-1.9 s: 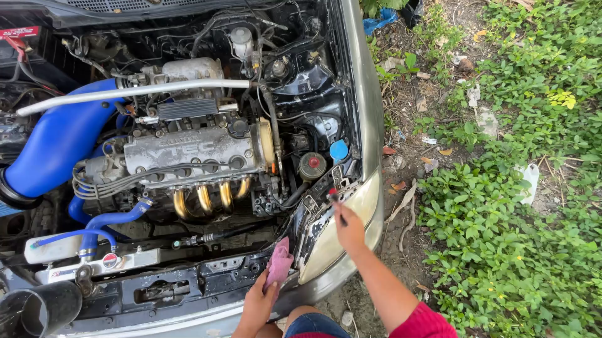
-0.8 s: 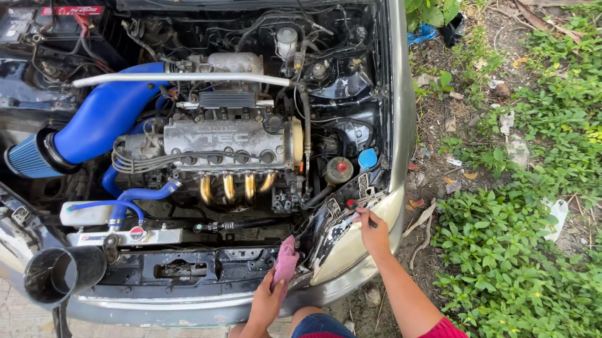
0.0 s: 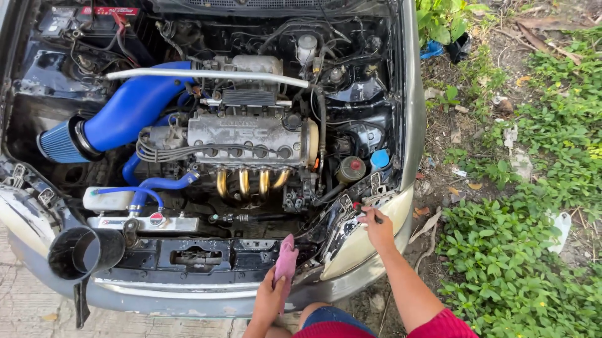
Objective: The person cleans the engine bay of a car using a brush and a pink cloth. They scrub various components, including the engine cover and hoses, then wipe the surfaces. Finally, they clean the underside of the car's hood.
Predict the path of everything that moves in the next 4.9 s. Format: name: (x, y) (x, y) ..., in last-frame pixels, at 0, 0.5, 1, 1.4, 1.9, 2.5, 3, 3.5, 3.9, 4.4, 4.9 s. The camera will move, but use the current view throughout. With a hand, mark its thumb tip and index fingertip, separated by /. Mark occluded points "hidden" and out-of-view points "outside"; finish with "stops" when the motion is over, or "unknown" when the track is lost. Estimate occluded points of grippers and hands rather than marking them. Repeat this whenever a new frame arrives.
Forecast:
black detailing brush with red band: (364, 210) (369, 213) (355, 224) (298, 263) (278, 284) (307, 304) (277, 276) (313, 281) (342, 296) (227, 284) (58, 274)
pink cloth: (286, 264) (284, 259) (278, 258) (293, 257) (296, 281) (318, 312) (331, 303) (353, 309) (358, 301) (243, 302) (122, 261)
left hand: (283, 277)/(278, 264) (282, 270)/(273, 259) (277, 272)/(261, 249) (287, 264)/(292, 279) (286, 289)/(296, 290) (297, 321)/(310, 321) (285, 287)/(292, 275) (313, 287)/(324, 297) (348, 314)/(355, 293) (234, 294)/(239, 278) (67, 280)/(72, 275)
right hand: (370, 209)/(361, 208) (376, 210)/(364, 210) (363, 224)/(351, 226) (303, 284)/(304, 281) (288, 332)/(281, 315) (327, 318)/(333, 310) (353, 321)/(364, 311) outside/(338, 325) (354, 321)/(372, 290) (246, 286)/(250, 281) (129, 265)/(139, 259)

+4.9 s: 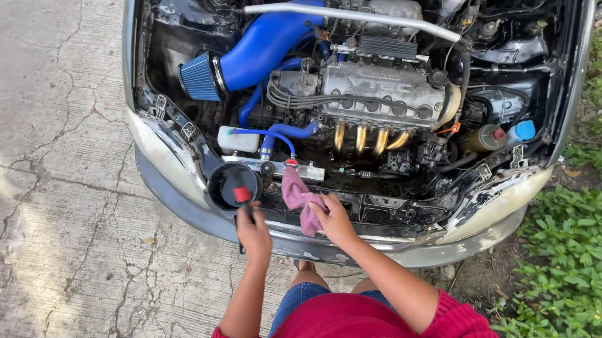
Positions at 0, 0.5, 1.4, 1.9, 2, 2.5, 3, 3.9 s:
black detailing brush with red band: (245, 203) (220, 193) (342, 203) (379, 207) (379, 210) (387, 229) (385, 226) (381, 229)
pink cloth: (301, 199) (285, 211) (384, 228) (411, 217) (399, 216) (396, 224) (394, 232) hidden
black plastic water dipper with handle: (234, 186) (241, 186) (355, 222) (401, 220) stops
left hand: (254, 210)/(256, 206) (231, 204)/(216, 194) (341, 219)/(342, 212) (378, 223)/(380, 218) (383, 217)/(379, 210) (388, 237)/(383, 232) (385, 236)/(382, 231) (377, 243)/(382, 240)
right hand: (312, 204)/(313, 200) (292, 218)/(295, 211) (398, 225)/(393, 219) (400, 231)/(397, 210) (398, 229)/(389, 212) (389, 213)/(384, 203) (386, 217)/(391, 216) (392, 220)/(382, 208)

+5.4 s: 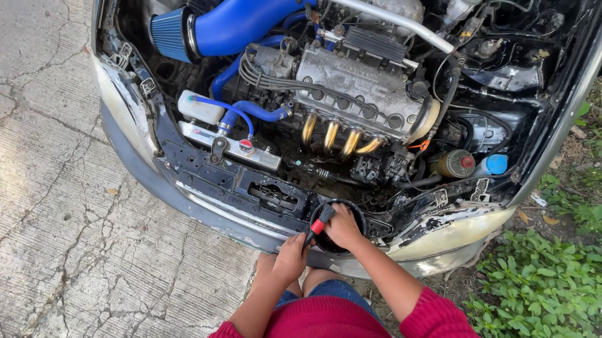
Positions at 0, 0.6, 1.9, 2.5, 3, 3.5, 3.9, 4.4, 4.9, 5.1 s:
right hand: (325, 222)/(326, 217) (329, 225)/(329, 222) (328, 219)/(331, 219) (324, 233)/(323, 218) (330, 227)/(330, 216) (330, 219)/(331, 218) (328, 216)/(329, 226) (333, 231)/(329, 230) (334, 240)/(329, 223) (324, 227)/(332, 220)

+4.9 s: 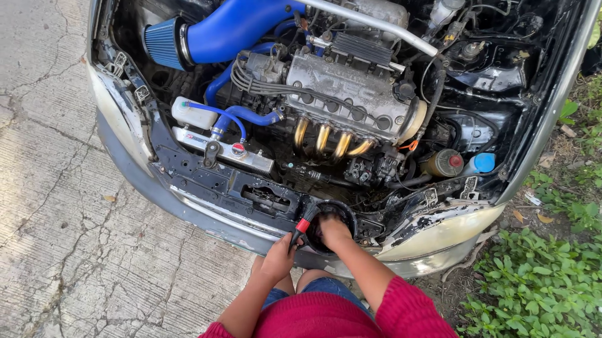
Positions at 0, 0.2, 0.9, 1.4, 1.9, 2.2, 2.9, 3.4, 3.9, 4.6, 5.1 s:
black detailing brush with red band: (299, 232) (299, 231) (299, 230) (299, 230) (310, 227) (304, 225) (182, 209) (142, 187) (141, 180) (231, 166) (227, 158)
pink cloth: (326, 221) (327, 219) (328, 217) (328, 218) (337, 229) (333, 233) (307, 204) (340, 167) (303, 191) (239, 187) (244, 177)
black plastic water dipper with handle: (330, 226) (330, 225) (329, 224) (329, 225) (330, 226) (326, 225) (216, 194) (171, 165) stops
left hand: (293, 247)/(300, 242) (293, 246)/(300, 241) (294, 244)/(300, 240) (295, 245)/(299, 241) (306, 240)/(302, 234) (304, 238)/(298, 233) (193, 217)/(188, 219) (156, 189)/(153, 192) (150, 186)/(148, 191) (242, 182)/(241, 176) (237, 165)/(241, 165)
right hand: (327, 238)/(322, 222) (316, 225)/(325, 218) (318, 210)/(324, 226) (321, 211)/(329, 228) (340, 236)/(333, 216) (334, 242)/(327, 221) (303, 197)/(309, 188) (339, 153)/(335, 158) (298, 187)/(304, 179) (246, 185)/(253, 184) (247, 190)/(254, 185)

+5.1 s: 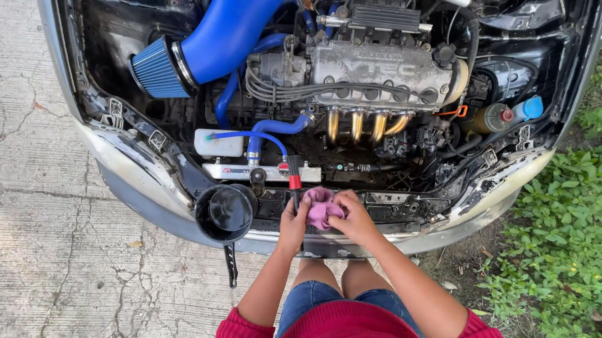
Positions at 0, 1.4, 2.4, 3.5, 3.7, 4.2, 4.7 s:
black detailing brush with red band: (296, 192) (290, 203) (282, 220) (276, 212) stops
pink cloth: (323, 207) (310, 170) (318, 166) (268, 156) (268, 156) (271, 154) (253, 155)
left hand: (312, 198)/(312, 194) (295, 210)/(276, 198) (285, 227)/(279, 222) (284, 222)/(280, 221) (285, 221)/(279, 220) stops
right hand: (330, 220)/(336, 212) (293, 206)/(299, 185) (331, 159)/(328, 166) (274, 177)/(278, 167) (273, 175)/(276, 168) (273, 172)/(272, 165) (253, 167)/(253, 166)

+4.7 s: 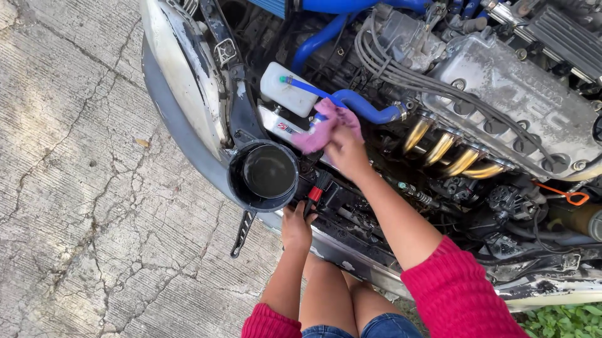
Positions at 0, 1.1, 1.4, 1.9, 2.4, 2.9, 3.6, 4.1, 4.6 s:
pink cloth: (327, 128) (358, 126) (376, 95) (339, 92) (360, 101) (380, 114) (374, 105) (302, 108) (303, 108)
right hand: (320, 141)/(320, 141) (364, 129)/(359, 126) (379, 117)/(373, 104) (346, 102)/(339, 92) (365, 116)/(362, 97) (382, 148)/(372, 137) (353, 126)/(359, 113) (310, 102)/(304, 101) (320, 104)/(310, 101)

